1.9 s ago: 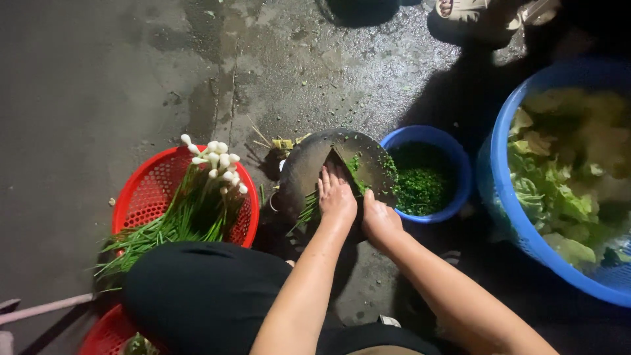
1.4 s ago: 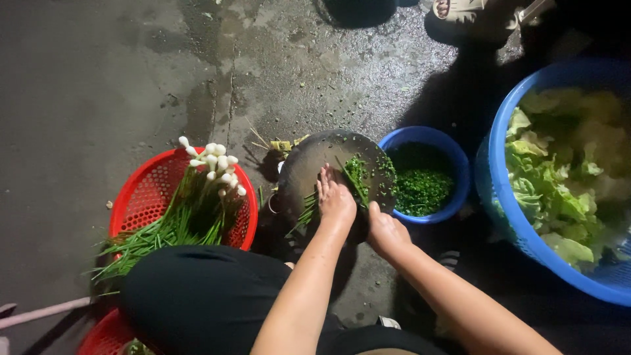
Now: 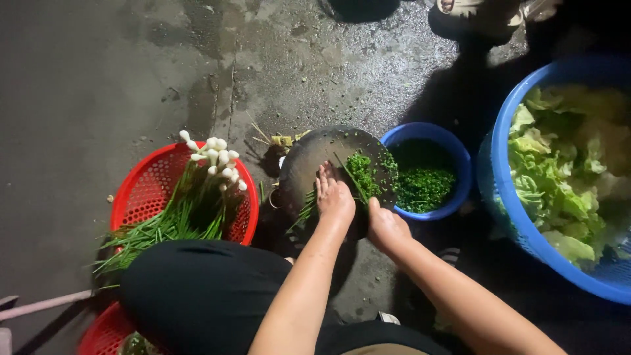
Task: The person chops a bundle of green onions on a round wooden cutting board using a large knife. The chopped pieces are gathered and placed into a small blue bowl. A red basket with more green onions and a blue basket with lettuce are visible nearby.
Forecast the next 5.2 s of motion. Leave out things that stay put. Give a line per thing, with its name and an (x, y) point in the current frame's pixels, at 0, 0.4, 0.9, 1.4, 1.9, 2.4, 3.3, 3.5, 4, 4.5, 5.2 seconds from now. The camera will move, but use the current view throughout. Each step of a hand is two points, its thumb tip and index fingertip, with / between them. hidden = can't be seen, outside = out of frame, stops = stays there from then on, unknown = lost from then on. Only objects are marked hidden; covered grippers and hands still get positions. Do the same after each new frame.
large dark knife: (353, 180) (359, 183) (357, 176) (366, 177) (368, 179) (360, 189) (366, 182) (361, 189) (359, 192) (363, 187) (358, 195)
bundle of green onion stalks: (317, 198) (316, 197) (316, 198) (331, 185) (334, 185) (331, 186) (335, 189) (328, 191) (326, 193) (324, 198) (322, 197)
left hand: (337, 194)/(332, 171) (339, 193)/(332, 168) (338, 194)/(333, 172) (345, 202)/(328, 174) (340, 200)/(327, 178) (341, 200)/(327, 177) (341, 195)/(333, 168) (337, 189)/(335, 174) (335, 192)/(335, 182) (358, 207)/(336, 171) (338, 196)/(334, 175)
right hand: (374, 222)/(372, 208) (374, 236)/(379, 214) (375, 219)/(373, 206) (383, 221)/(383, 211) (388, 223)/(387, 215) (384, 233)/(382, 224) (386, 230)/(385, 217) (383, 233)/(380, 222) (385, 235)/(381, 219) (386, 232)/(384, 218) (382, 235)/(380, 218)

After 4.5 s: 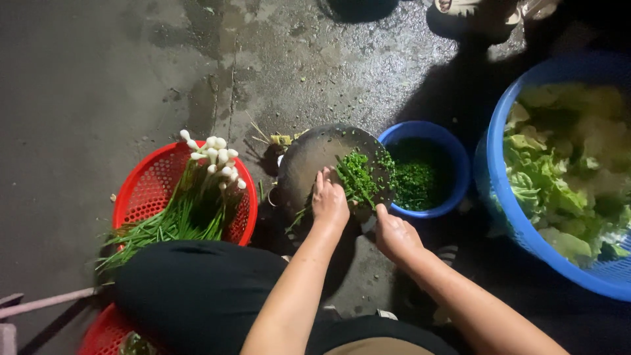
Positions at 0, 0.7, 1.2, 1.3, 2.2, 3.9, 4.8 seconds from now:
large dark knife: (358, 185) (353, 193) (353, 185) (353, 188) (353, 192) (344, 173) (348, 193)
left hand: (354, 205)/(331, 170) (333, 195)/(330, 174) (330, 190)/(331, 178) (331, 187)/(329, 181) (331, 193)/(324, 175) (94, 296)/(101, 286) (329, 202)/(321, 173)
right hand: (381, 230)/(379, 216) (377, 233)/(375, 216) (378, 230)/(376, 217) (377, 230)/(375, 215) (372, 231)/(372, 215) (363, 212)/(363, 202) (367, 231)/(366, 219)

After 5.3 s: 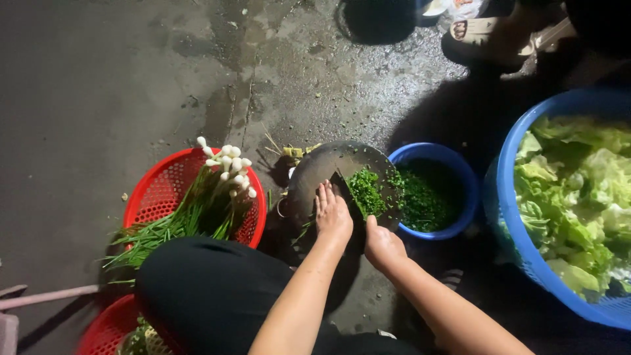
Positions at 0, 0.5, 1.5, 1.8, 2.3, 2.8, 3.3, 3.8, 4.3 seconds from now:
large dark knife: (352, 197) (353, 197) (363, 199) (355, 188) (353, 191) (359, 199) (364, 192) (354, 190) (355, 191)
right hand: (369, 239)/(371, 224) (371, 238)/(371, 226) (379, 244)/(380, 233) (373, 228)/(372, 219) (371, 233)/(371, 224) (378, 243)/(377, 232) (380, 245)/(383, 230) (373, 234)/(374, 222) (374, 234)/(376, 217)

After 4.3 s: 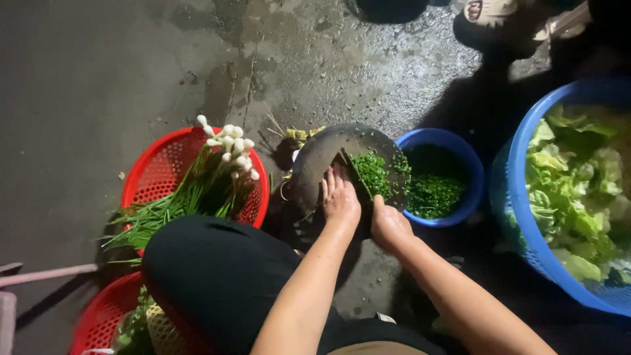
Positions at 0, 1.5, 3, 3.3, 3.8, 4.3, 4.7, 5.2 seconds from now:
large dark knife: (358, 176) (364, 181) (362, 181) (368, 182) (366, 181) (358, 180) (363, 184) (399, 173)
bundle of green onion stalks: (332, 195) (331, 195) (336, 195) (339, 192) (338, 192) (336, 193) (336, 193) (345, 191)
pile of chopped green onion: (371, 174) (371, 174) (371, 174) (371, 174) (371, 174) (371, 174) (371, 174) (403, 170)
right hand: (376, 220)/(378, 203) (383, 228)/(383, 217) (378, 226)/(380, 216) (384, 229)/(386, 215) (382, 229)/(385, 215) (376, 223)/(376, 213) (382, 230)/(382, 221) (406, 233)/(407, 215)

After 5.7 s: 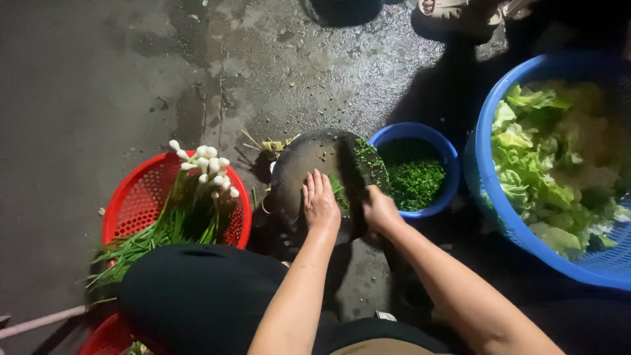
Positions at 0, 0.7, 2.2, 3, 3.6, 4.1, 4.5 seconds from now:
large dark knife: (354, 166) (364, 181) (348, 185) (350, 185) (351, 183) (350, 189) (349, 183)
left hand: (325, 197)/(324, 177) (334, 193)/(332, 171) (333, 187)/(334, 191) (330, 187)/(334, 190) (331, 194)/(332, 193) (325, 191)/(330, 192) (333, 202)/(332, 201)
right hand: (363, 203)/(365, 192) (383, 231)/(385, 212) (372, 225)/(371, 217) stops

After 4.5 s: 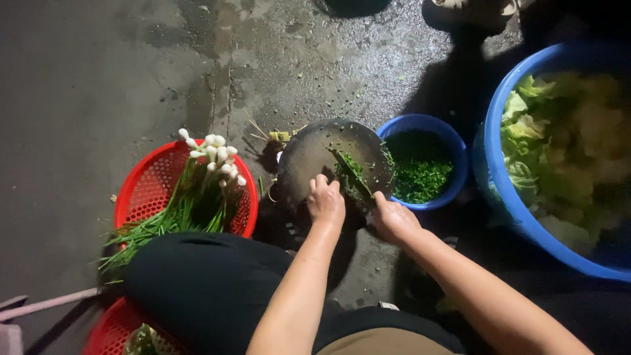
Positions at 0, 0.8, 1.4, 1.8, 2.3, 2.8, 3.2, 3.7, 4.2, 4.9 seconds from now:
large dark knife: (353, 174) (344, 179) (347, 177) (346, 176) (345, 181) (343, 183) (339, 183) (342, 179) (338, 191) (332, 189)
bundle of green onion stalks: (331, 187) (329, 184) (324, 184) (323, 181) (322, 183) (320, 179) (315, 181) hidden hidden hidden
left hand: (336, 193)/(335, 192) (332, 183)/(333, 186) (327, 191)/(322, 177) (321, 184)/(326, 185) (322, 184)/(325, 186) (318, 182)/(324, 181) (315, 185)/(323, 183) (316, 185)/(315, 177) (239, 170)/(233, 165) (213, 163)/(206, 157)
right hand: (375, 215)/(375, 208) (370, 216)/(368, 206) (370, 219)/(370, 209) (367, 220)/(369, 208) (370, 226)/(372, 214) (367, 224)/(367, 213) (364, 223)/(364, 208) (369, 218)/(367, 206) (369, 223)/(365, 213) (349, 226)/(351, 217)

